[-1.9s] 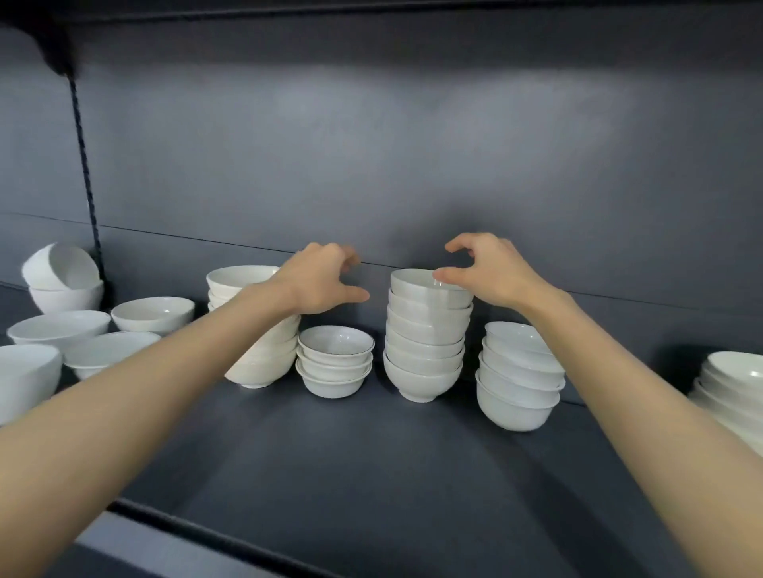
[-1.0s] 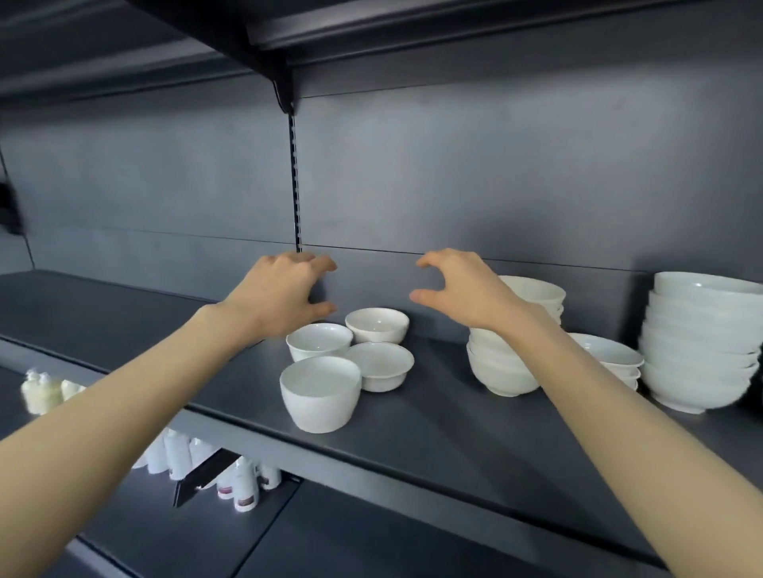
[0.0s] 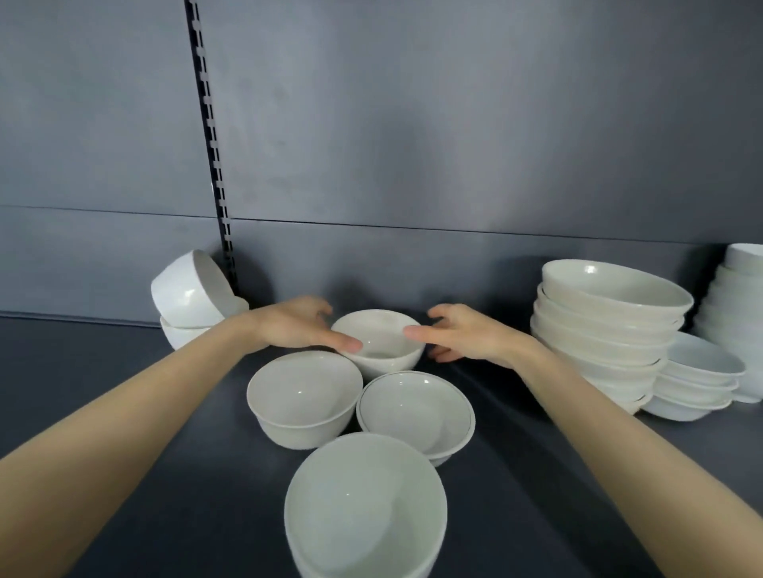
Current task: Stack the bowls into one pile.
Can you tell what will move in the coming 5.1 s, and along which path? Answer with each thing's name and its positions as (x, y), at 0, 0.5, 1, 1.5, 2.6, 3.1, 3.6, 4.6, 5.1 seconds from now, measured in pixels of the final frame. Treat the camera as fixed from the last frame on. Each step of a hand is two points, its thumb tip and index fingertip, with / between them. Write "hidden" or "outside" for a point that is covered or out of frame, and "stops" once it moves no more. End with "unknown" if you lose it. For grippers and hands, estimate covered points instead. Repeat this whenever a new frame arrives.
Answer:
cream footed bowl: (378, 340) (379, 310) (451, 207) outside outside outside outside outside outside
left hand: (364, 353)/(336, 323) (357, 336)/(361, 306) (420, 194)/(415, 178) outside outside outside outside outside outside
right hand: (402, 331)/(424, 316) (403, 297)/(407, 303) (467, 240)/(508, 180) outside outside outside outside outside outside

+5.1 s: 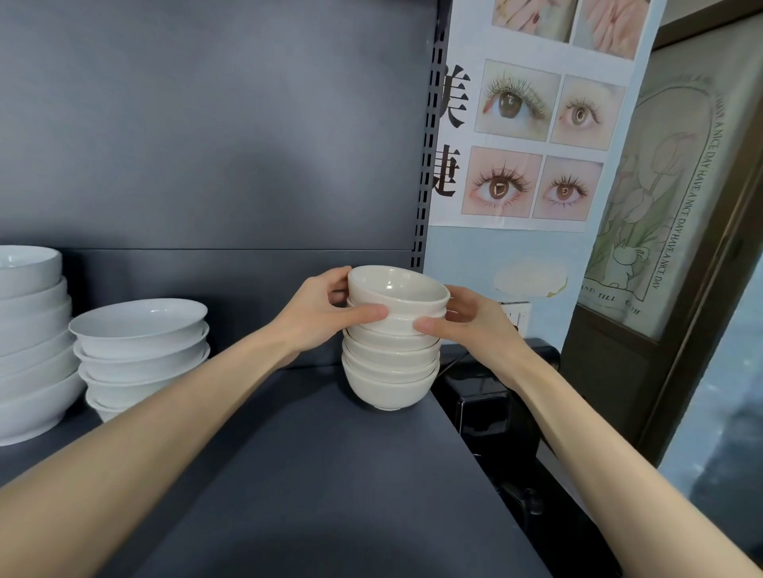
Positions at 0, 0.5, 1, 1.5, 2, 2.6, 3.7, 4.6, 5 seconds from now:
left hand: (383, 312)/(372, 278) (382, 312)/(371, 281) (360, 301)/(336, 259) outside unknown
right hand: (415, 321)/(424, 287) (415, 323)/(429, 282) (414, 313)/(443, 259) (140, 308)/(163, 218) outside unknown

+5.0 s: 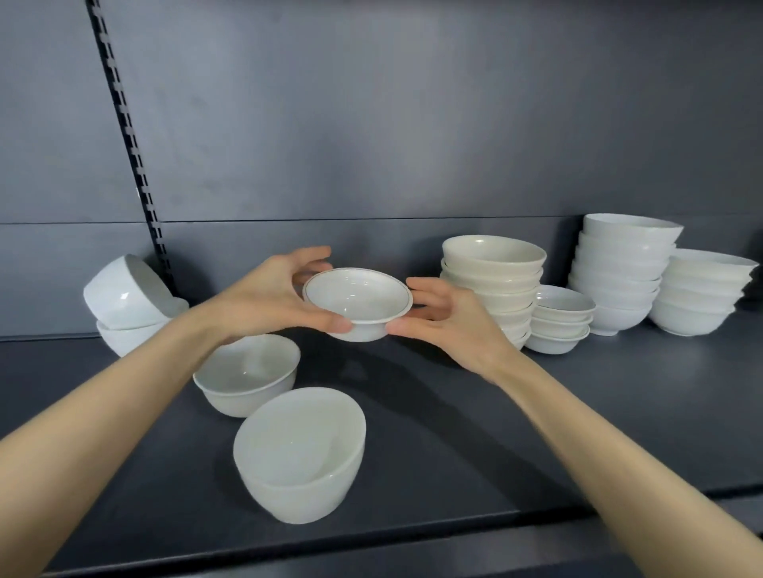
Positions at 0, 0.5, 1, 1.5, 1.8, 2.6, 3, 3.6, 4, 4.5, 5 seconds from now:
small shallow white bowl: (358, 301) (509, 282) (681, 289) (615, 280) (590, 282) (566, 288) stops
left hand: (350, 332)/(337, 249) (532, 324)/(471, 236) (707, 311)/(615, 251) (636, 302)/(589, 265) (621, 292)/(570, 261) (590, 284)/(555, 277) (586, 289)/(560, 285) (592, 287)/(559, 297) (630, 283)/(601, 259) (590, 279)/(548, 208) (319, 475)/(252, 366)
right hand: (389, 331)/(400, 289) (548, 321)/(569, 250) (735, 318)/(722, 287) (645, 308)/(642, 278) (621, 303)/(613, 277) (598, 304)/(592, 303) (597, 308)/(593, 313) (606, 307)/(611, 304) (645, 291)/(630, 276) (643, 246)/(611, 204) (413, 371)/(395, 305)

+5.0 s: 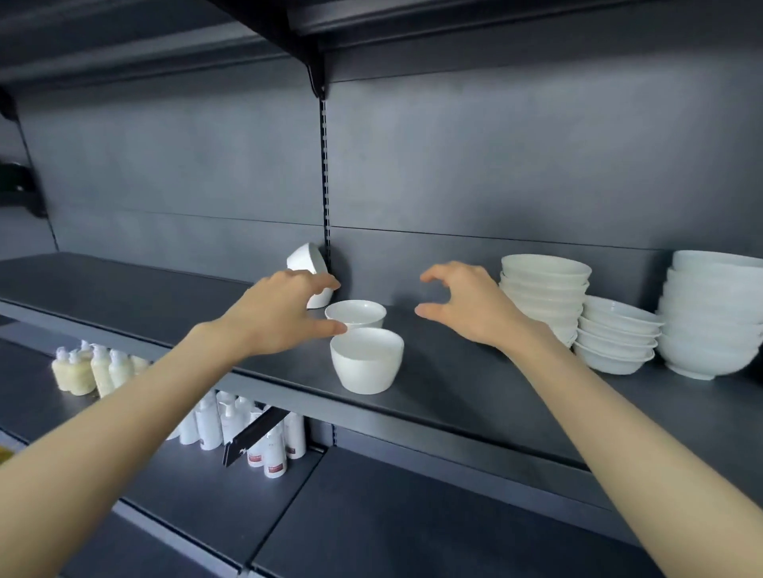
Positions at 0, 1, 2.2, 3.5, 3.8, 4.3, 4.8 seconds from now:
deep white bowl: (367, 359) (346, 299) (326, 244) (337, 262) (335, 260) (329, 258) (329, 258)
deep white bowl: (306, 259) (306, 259) (305, 264) (330, 279) stops
left hand: (350, 324)/(338, 279) (327, 311)/(322, 284) (306, 271)/(312, 232) (322, 277)/(324, 263) (323, 276)/(323, 263) (316, 290)/(314, 284) (331, 333)/(347, 312)
right hand: (415, 304)/(420, 271) (348, 296)/(357, 286) (318, 241)/(334, 232) (337, 262)/(351, 250) (336, 261)/(349, 249) (343, 262)/(364, 251) (349, 315)/(384, 301)

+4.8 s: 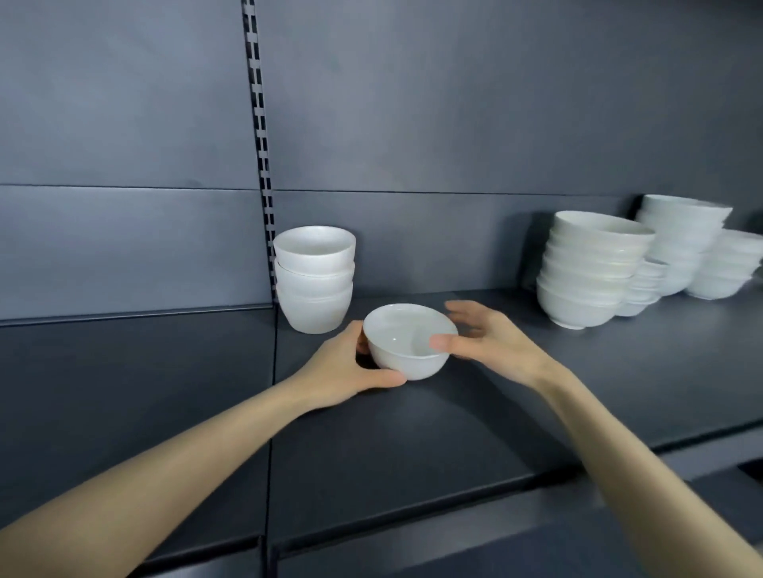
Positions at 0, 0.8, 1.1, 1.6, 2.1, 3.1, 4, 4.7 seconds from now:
white bowl with flared rim: (409, 340) (490, 321) (648, 317) outside outside outside outside (759, 225)
stack of flared white bowls: (727, 266) (727, 266) (727, 266) (727, 266) (727, 266) (752, 268) (751, 267) (748, 263)
left hand: (405, 380)/(388, 333) (487, 359)/(464, 307) (640, 354)/(613, 300) outside outside outside/(742, 214) outside outside/(731, 226)
right hand: (428, 342)/(439, 303) (518, 334)/(525, 302) (680, 333)/(681, 296) outside outside outside/(759, 205) outside/(762, 217) outside/(746, 214)

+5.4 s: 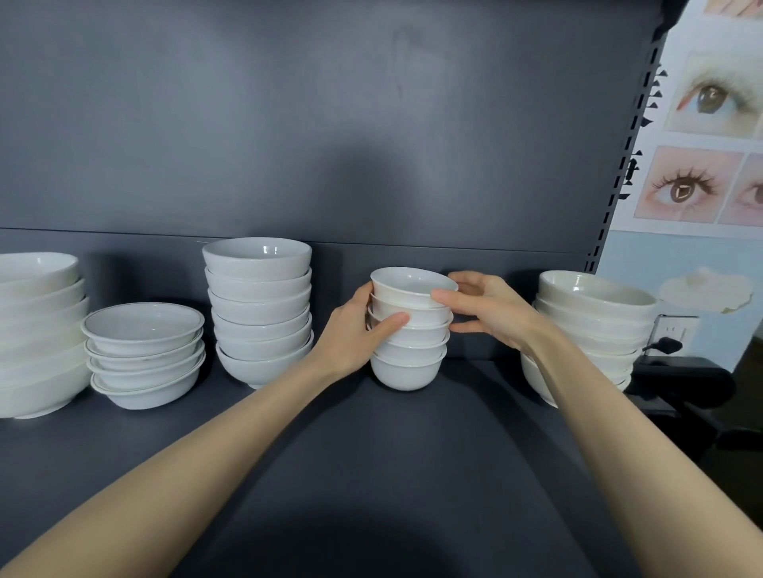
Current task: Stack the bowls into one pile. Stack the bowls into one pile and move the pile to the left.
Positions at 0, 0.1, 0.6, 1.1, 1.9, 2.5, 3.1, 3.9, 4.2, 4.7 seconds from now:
tall stack of white footed bowls: (260, 311) (260, 311) (260, 311) (260, 311) (263, 314) (269, 315) (286, 345) (287, 357) (290, 356) (293, 354)
left hand: (408, 313)/(385, 281) (403, 314)/(385, 283) (361, 313)/(354, 283) (200, 303)/(203, 240) (233, 299)/(225, 252) (247, 298)/(243, 259) (266, 328)/(251, 282) (256, 351)/(250, 285) (260, 359)/(257, 287) (260, 365)/(264, 292)
right hand: (430, 294)/(439, 278) (429, 295)/(443, 276) (421, 297)/(432, 254) (305, 300)/(324, 249) (241, 363)/(311, 296) (239, 368)/(276, 314) (260, 416)/(281, 348) (270, 434)/(274, 353) (270, 437)/(267, 353) (266, 440)/(270, 350)

